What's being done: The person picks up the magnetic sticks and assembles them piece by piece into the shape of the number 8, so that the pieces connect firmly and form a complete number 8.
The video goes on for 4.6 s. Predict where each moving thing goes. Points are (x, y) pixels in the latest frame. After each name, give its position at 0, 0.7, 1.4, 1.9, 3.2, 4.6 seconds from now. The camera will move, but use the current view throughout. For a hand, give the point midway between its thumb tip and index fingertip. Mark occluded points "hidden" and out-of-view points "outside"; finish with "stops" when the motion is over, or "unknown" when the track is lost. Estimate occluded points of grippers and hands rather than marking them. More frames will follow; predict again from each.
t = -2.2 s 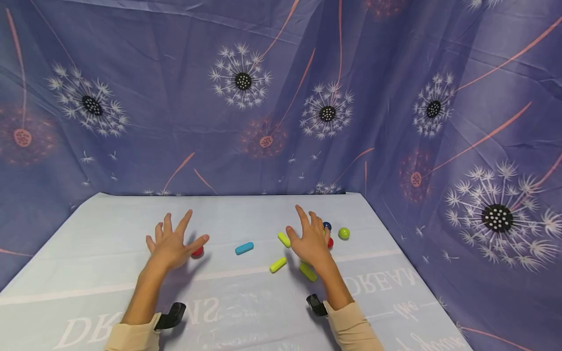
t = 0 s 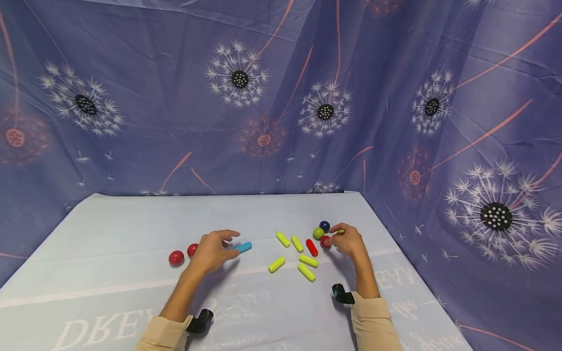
red magnetic ball: (326, 242) (326, 241) (326, 240) (315, 231) (264, 247) (260, 250)
right hand: (329, 239) (326, 243) (327, 243) (315, 234) (262, 249) (257, 252)

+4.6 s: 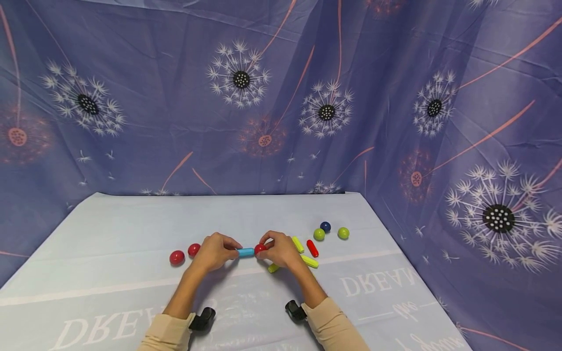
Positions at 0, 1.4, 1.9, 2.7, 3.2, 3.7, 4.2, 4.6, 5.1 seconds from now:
red magnetic ball: (195, 251) (195, 251) (195, 250) (194, 250) (201, 244) (215, 246) (223, 252) stops
left hand: (237, 255) (200, 243) (198, 251) (194, 253) (202, 248) (216, 249) (225, 255) stops

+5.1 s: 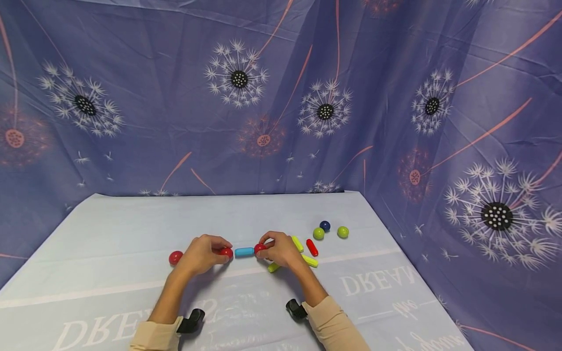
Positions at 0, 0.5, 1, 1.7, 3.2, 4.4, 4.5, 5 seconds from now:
right hand: (257, 253) (257, 253) (258, 253) (258, 252) (258, 251) (266, 261) (265, 264) (269, 270)

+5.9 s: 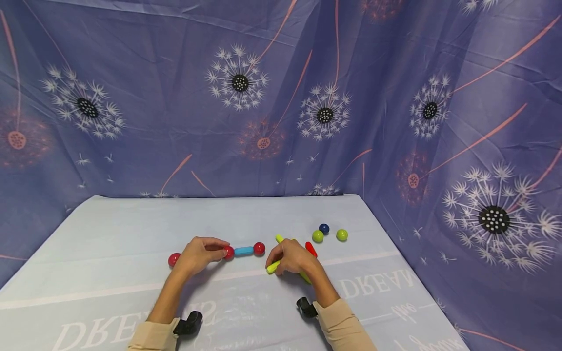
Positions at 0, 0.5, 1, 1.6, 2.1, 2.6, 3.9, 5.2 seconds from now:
yellow-green magnetic stick: (274, 266) (266, 262) (251, 257) (247, 254) (244, 256) (240, 258) (238, 263) (233, 266)
right hand: (272, 274) (262, 268) (247, 262) (242, 257) (241, 260) (238, 263) (237, 268) (233, 273)

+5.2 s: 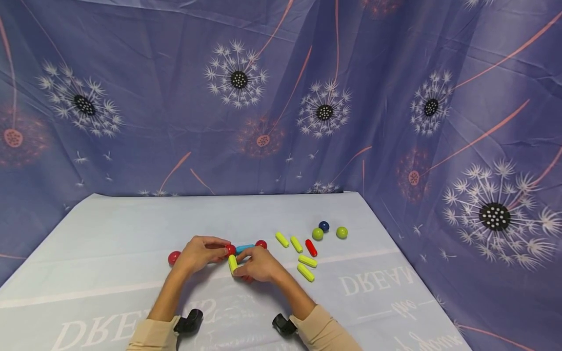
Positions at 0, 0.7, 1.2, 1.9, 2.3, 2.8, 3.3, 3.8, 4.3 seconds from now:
right hand: (233, 271) (231, 274) (231, 274) (230, 274) (230, 274) (239, 252) (241, 240) (234, 250) (230, 253)

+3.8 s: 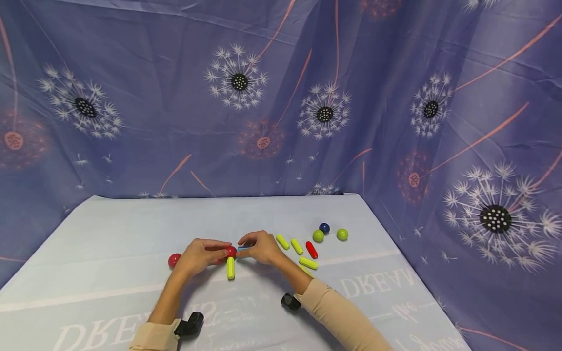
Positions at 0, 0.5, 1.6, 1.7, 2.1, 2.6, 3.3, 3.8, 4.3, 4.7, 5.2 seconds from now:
red magnetic ball: (175, 260) (175, 260) (175, 260) (175, 260) (175, 260) (175, 260) (177, 260) (183, 263) (199, 271) (215, 279) (225, 287)
left hand: (227, 252) (227, 251) (228, 253) (227, 251) (207, 244) (181, 254) (177, 263) (183, 267) (200, 275) (217, 285) (227, 292)

